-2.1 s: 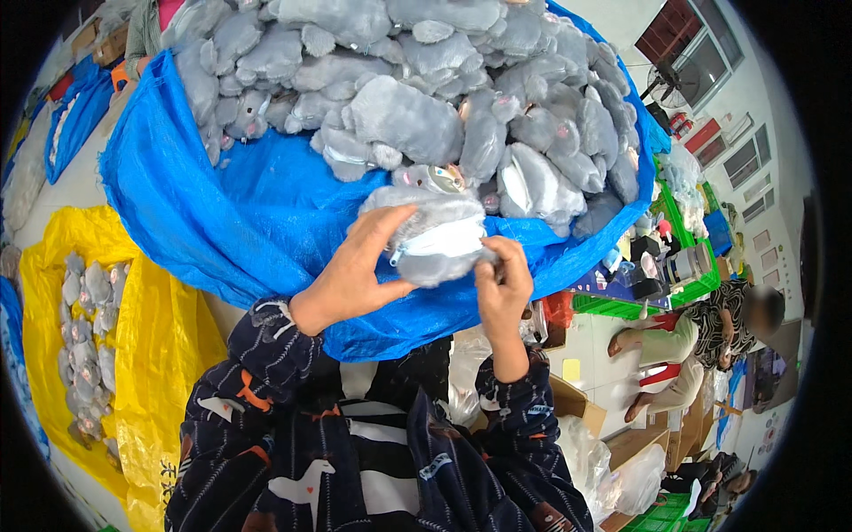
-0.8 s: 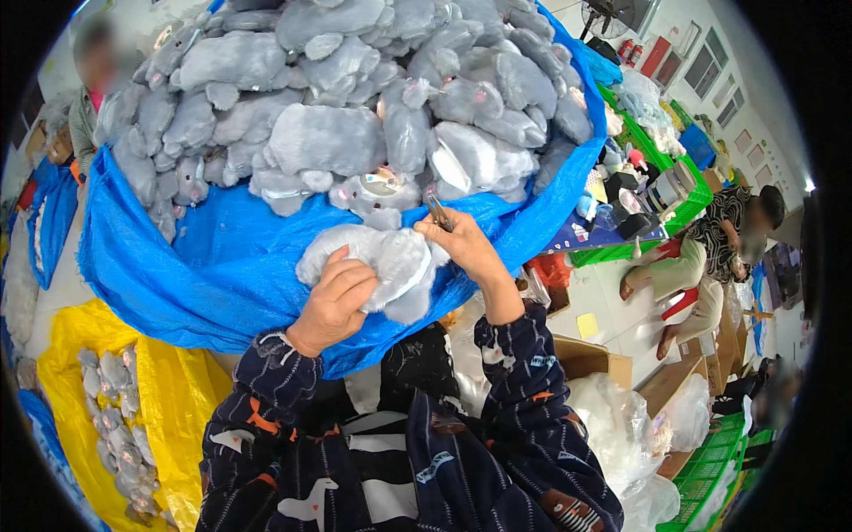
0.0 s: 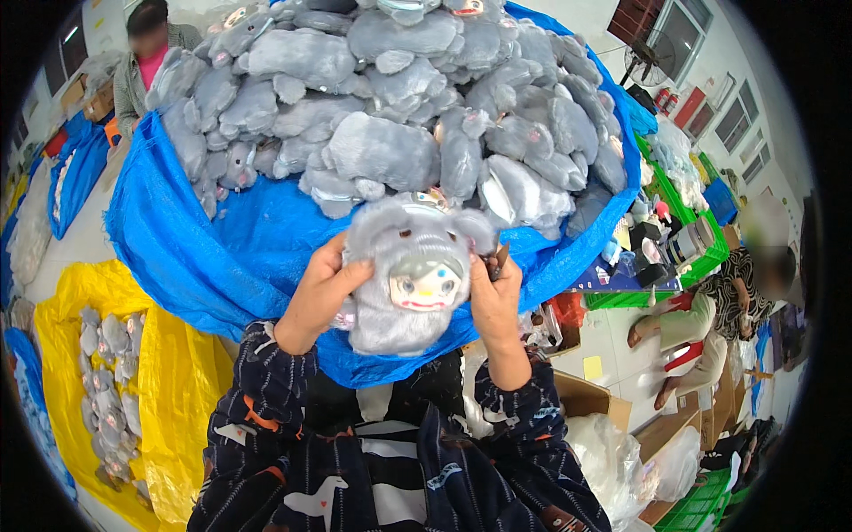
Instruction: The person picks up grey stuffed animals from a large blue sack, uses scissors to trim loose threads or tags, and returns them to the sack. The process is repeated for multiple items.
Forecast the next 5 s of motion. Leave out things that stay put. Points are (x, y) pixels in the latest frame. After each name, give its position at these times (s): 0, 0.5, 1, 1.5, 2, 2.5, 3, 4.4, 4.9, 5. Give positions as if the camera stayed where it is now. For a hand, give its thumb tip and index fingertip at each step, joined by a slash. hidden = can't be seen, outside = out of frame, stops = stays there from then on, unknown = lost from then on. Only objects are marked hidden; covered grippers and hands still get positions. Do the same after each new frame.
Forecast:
grey plush bear with doll face: (410, 277) (403, 295) (391, 294) (403, 298) (407, 296) (403, 296) (403, 296) (409, 294) (394, 301) (394, 300)
small metal thread snips: (497, 263) (462, 258) (459, 306) (467, 312) (480, 303) (396, 296) (392, 295) (400, 379) (492, 352) (494, 330)
left hand: (369, 265)/(375, 232) (361, 302)/(364, 294) (344, 304)/(351, 291) (354, 313)/(354, 289) (368, 307)/(365, 293) (367, 305)/(381, 294) (372, 310)/(384, 303) (352, 300)/(369, 291) (347, 305)/(348, 289) (343, 303)/(343, 286)
right hand: (465, 253)/(462, 239) (440, 255)/(442, 260) (437, 308)/(440, 297) (451, 306)/(455, 301) (457, 302)/(472, 283) (397, 304)/(397, 272) (392, 307)/(390, 276) (386, 396)/(362, 361) (464, 349)/(463, 338) (470, 329)/(470, 321)

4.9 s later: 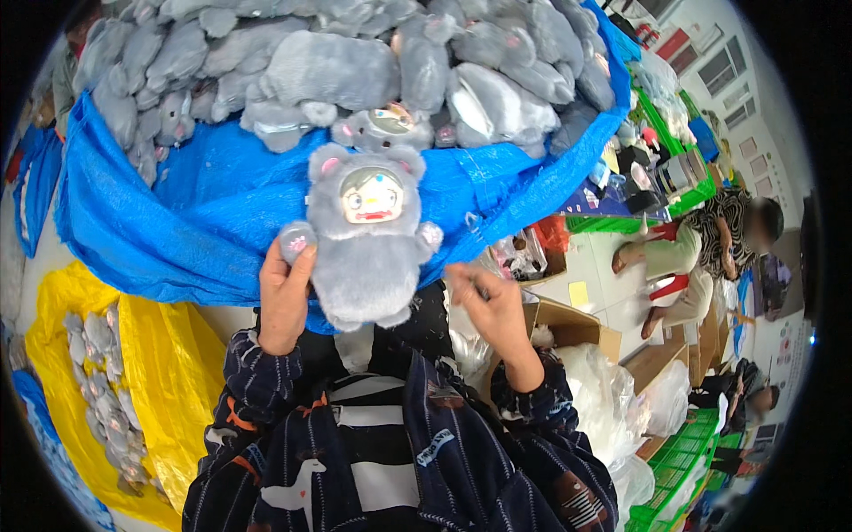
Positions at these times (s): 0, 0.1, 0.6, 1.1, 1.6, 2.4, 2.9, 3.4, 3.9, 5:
grey plush bear with doll face: (363, 237) (363, 235) (337, 229) (336, 224) (338, 223) (336, 224) (337, 224) (337, 222) stops
small metal thread snips: (479, 289) (480, 262) (434, 245) (427, 234) (420, 231) (415, 226) (424, 231) (429, 226) (456, 252) (414, 294)
left hand: (310, 249)/(309, 229) (305, 247)/(304, 227) (400, 263)/(393, 240) (396, 238)/(388, 225) (397, 238)/(390, 226) (396, 238)/(386, 227) (393, 238)/(387, 225) (393, 237)/(387, 222) (325, 250)/(320, 233) (340, 265)/(346, 237)
right hand: (448, 287)/(445, 273) (453, 263)/(452, 253) (412, 242)/(411, 239) (426, 246)/(439, 220) (417, 241)/(429, 216) (415, 229)/(418, 208) (405, 221)/(412, 213) (415, 225)/(424, 219) (427, 251)/(434, 237) (390, 296)/(389, 288)

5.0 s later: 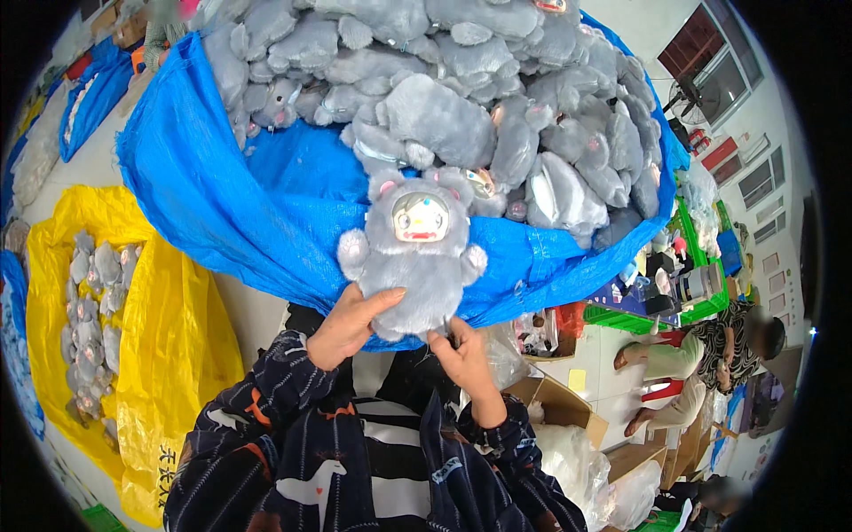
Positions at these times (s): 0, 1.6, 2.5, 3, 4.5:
grey plush bear with doll face: (516, 144) (526, 160) (432, 272) (427, 276) (415, 253)
small metal thread snips: (450, 338) (567, 211) (502, 289) (491, 302) (440, 341)
left hand: (400, 294)/(406, 271) (354, 281)/(379, 277) (388, 297)/(384, 267) (358, 257)/(358, 265) (409, 275)/(408, 260)
right hand: (430, 334)/(429, 326) (542, 194)/(548, 192) (472, 285)/(477, 279) (474, 291)/(484, 286) (420, 341)/(422, 345)

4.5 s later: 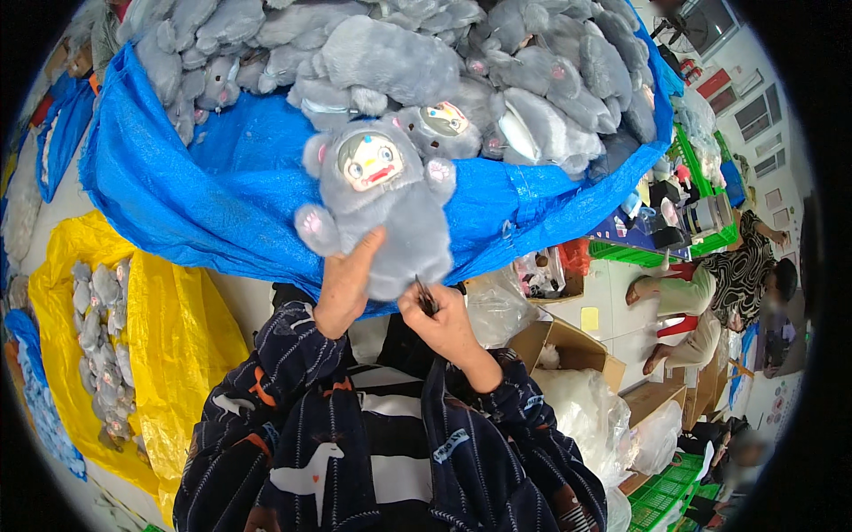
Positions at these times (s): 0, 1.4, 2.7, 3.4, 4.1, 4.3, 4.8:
grey plush bear with doll face: (383, 206) (360, 224) (345, 195) (342, 203) (369, 219) (384, 232) (380, 234)
small metal thread snips: (426, 298) (455, 245) (432, 248) (461, 275) (440, 245) (502, 244) (455, 228)
left hand: (379, 231)/(378, 215) (344, 273)/(344, 240) (379, 246)/(385, 223) (378, 245)/(384, 228) (348, 251)/(324, 208) (368, 271)/(342, 227) (357, 185)/(346, 171)
right hand: (404, 302)/(408, 305) (446, 255)/(463, 231) (424, 249)/(430, 231) (428, 302)/(412, 288) (424, 246)/(425, 232) (481, 249)/(472, 234) (422, 226)/(444, 189)

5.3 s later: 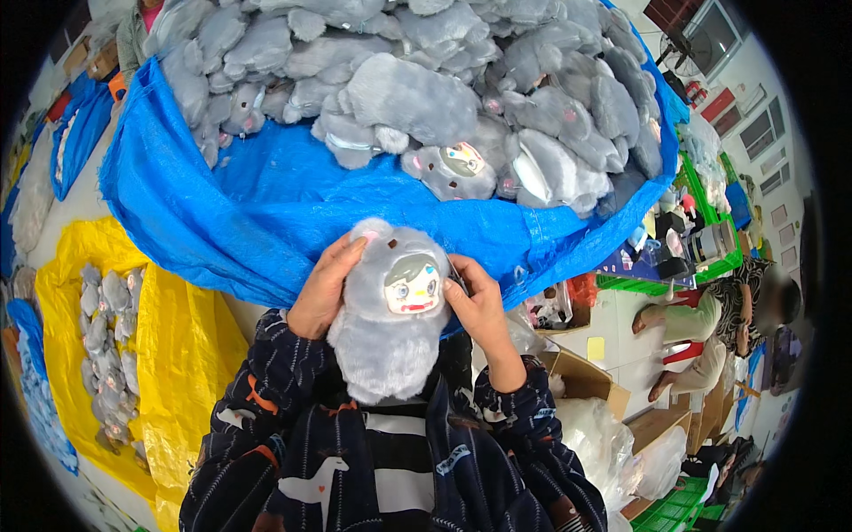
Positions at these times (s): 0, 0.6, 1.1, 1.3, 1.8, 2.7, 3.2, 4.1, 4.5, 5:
grey plush bear with doll face: (391, 311) (401, 321) (404, 332) (403, 332) (399, 335) (416, 273) (413, 261) (415, 259) (409, 252) (415, 259)
small metal thread snips: (459, 279) (475, 282) (442, 311) (445, 312) (478, 317) (514, 259) (502, 258) (447, 294) (445, 263) (475, 323)
left hand: (364, 242)/(384, 233) (383, 294)/(382, 270) (389, 289)/(376, 298) (388, 291)/(377, 298) (389, 288)/(380, 297) (423, 322)/(392, 307) (375, 324)/(396, 268) (418, 273)/(427, 263) (419, 265)/(427, 253) (427, 261)/(426, 244)
right hand: (436, 282)/(444, 266) (450, 283)/(450, 283) (442, 325)/(452, 292) (442, 326)/(452, 295) (437, 333)/(441, 295) (485, 269)/(472, 244) (474, 255)/(468, 250) (435, 289)/(442, 285) (433, 276)/(442, 287) (440, 323)/(446, 328)

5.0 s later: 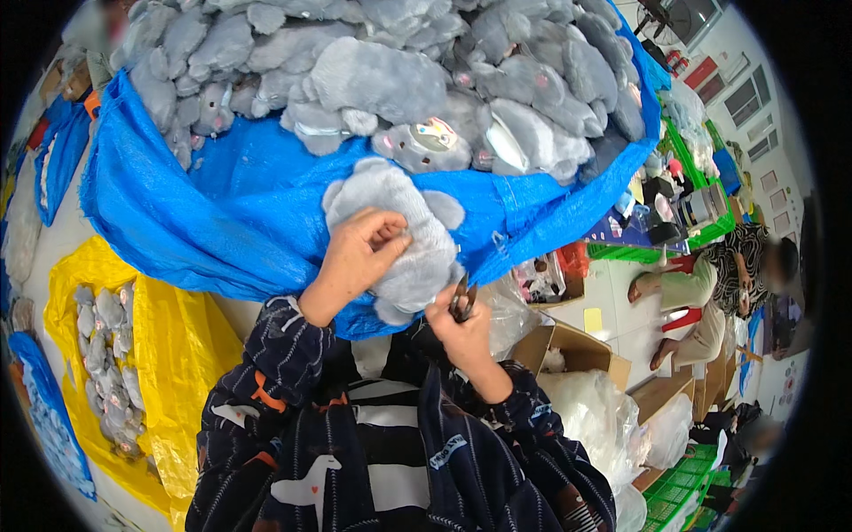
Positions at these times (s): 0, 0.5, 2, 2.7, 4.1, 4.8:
grey plush bear with doll face: (394, 239) (395, 238) (408, 223) (421, 216) (400, 225) (390, 210)
small metal thread snips: (462, 301) (472, 273) (523, 217) (458, 275) (483, 193) (459, 233)
left hand: (407, 240)/(405, 224) (411, 268)/(420, 230) (392, 259)/(419, 220) (428, 262)/(451, 230) (356, 216)/(360, 179) (334, 227)/(360, 211)
right hand: (426, 303)/(433, 308) (448, 276)/(442, 283) (489, 218)/(487, 210) (457, 267)/(466, 262) (453, 190)/(447, 202) (427, 239)/(429, 229)

